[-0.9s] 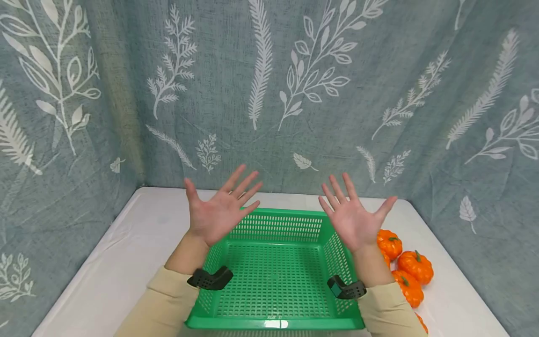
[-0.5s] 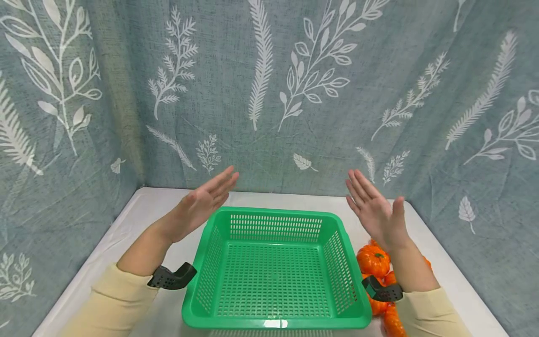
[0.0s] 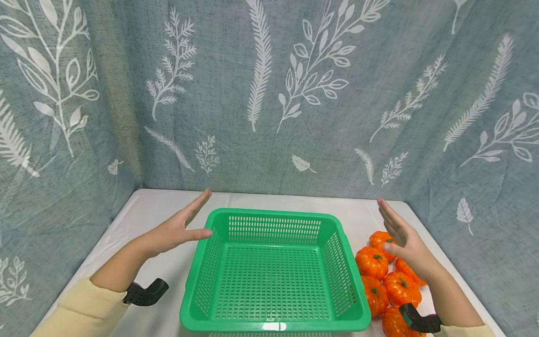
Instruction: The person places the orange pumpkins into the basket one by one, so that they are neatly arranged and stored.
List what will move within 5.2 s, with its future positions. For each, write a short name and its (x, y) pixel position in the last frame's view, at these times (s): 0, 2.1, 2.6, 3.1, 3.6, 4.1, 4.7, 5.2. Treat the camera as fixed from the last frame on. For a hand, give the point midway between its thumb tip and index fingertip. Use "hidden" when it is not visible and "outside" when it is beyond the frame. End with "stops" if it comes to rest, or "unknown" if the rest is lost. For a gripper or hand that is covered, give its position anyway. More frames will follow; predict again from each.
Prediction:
small orange pumpkin: (402, 324) (402, 324) (415, 315) (420, 312) (405, 272) (358, 235) (299, 220) (263, 226)
left hand: (204, 207) (200, 233) stops

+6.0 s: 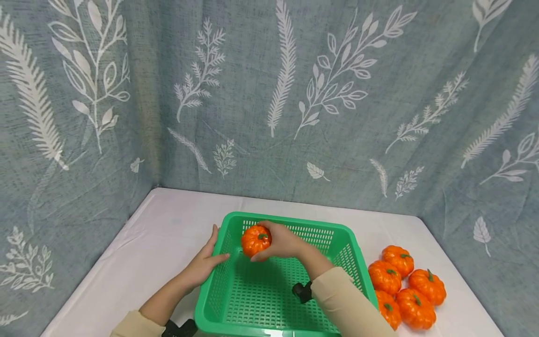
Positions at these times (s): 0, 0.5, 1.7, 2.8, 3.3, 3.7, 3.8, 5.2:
small orange pumpkin: (257, 242) (250, 251) (247, 258) stops
right hand: (244, 239) (238, 249) (235, 255) (247, 236) (295, 218) (332, 223) (334, 225) (353, 263)

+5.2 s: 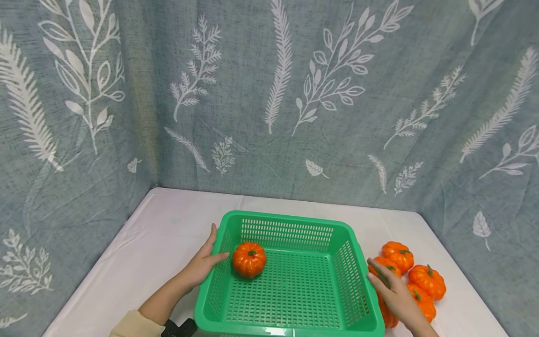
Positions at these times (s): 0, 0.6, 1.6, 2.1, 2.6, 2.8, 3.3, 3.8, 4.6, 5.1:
small orange pumpkin: (387, 314) hidden (384, 304) (386, 304) (391, 292) (395, 281) (403, 247) (356, 228) (295, 242) (286, 248)
right hand: (353, 259) (353, 274) (361, 294) (364, 297) (372, 283) (379, 274) (385, 241) (339, 223) (281, 238) (272, 245)

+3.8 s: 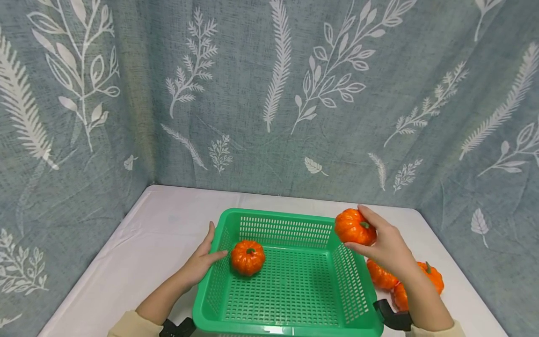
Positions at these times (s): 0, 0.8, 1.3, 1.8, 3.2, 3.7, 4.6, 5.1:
small orange pumpkin: (355, 228) (294, 242) (285, 247) (281, 253) stops
right hand: (337, 222) (280, 237) (270, 243) (267, 249) (267, 253) (268, 253) (292, 232) (338, 217)

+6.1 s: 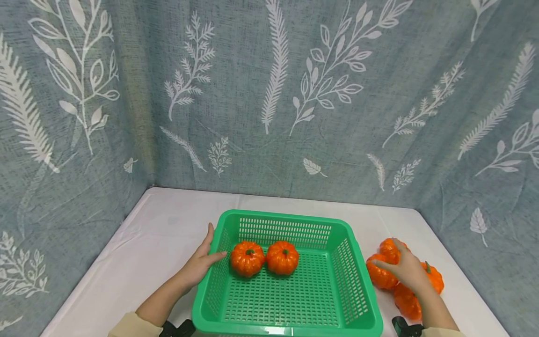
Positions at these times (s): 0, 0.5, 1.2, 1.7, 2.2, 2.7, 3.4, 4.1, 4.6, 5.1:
small orange pumpkin: (382, 271) (382, 271) (379, 269) (379, 268) (380, 255) (375, 237) (355, 225) (325, 231) (314, 244) (312, 255)
right hand: (369, 246) (367, 257) (362, 264) (363, 264) (366, 250) (362, 232) (340, 222) (312, 228) (301, 242) (298, 251)

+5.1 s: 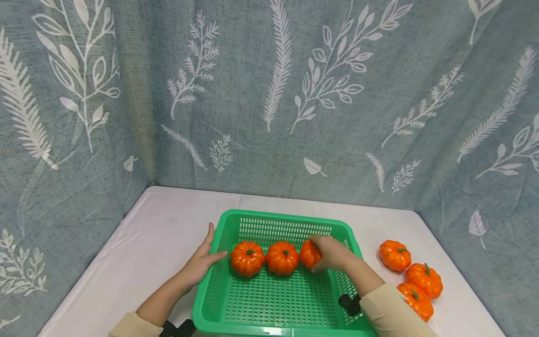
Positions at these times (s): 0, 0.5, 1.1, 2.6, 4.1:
right hand: (299, 252) (298, 255) (301, 257) (348, 235) (406, 283)

